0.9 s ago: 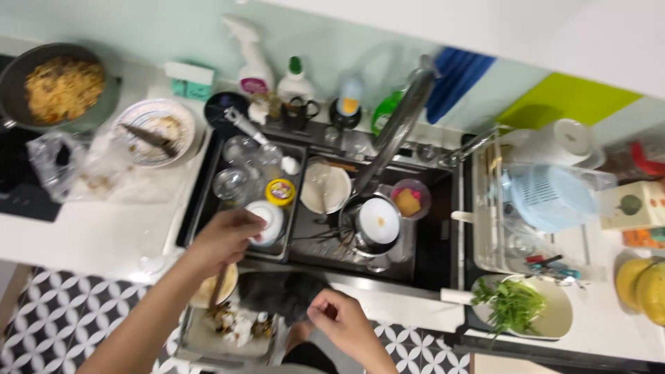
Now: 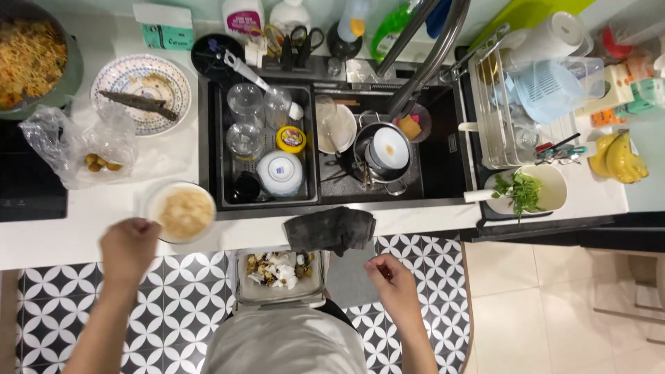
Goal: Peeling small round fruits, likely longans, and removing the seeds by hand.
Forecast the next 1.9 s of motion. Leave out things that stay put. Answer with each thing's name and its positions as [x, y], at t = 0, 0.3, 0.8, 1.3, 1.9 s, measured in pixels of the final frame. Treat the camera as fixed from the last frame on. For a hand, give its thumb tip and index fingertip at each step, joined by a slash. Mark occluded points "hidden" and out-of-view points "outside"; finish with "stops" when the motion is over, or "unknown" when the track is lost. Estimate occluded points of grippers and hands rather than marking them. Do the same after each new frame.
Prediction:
knife with a brown wooden handle: [148, 243] [103, 245] [119, 225] [137, 203] [155, 189]
left hand: [157, 224]/[154, 228] [121, 223]/[119, 233] [134, 209]/[126, 217] [158, 187]/[141, 180] [354, 129]/[367, 95]
right hand: [368, 265]/[369, 272] [368, 271]/[367, 276] [352, 269]/[353, 274] [372, 204]/[373, 208] [387, 130]/[382, 126]

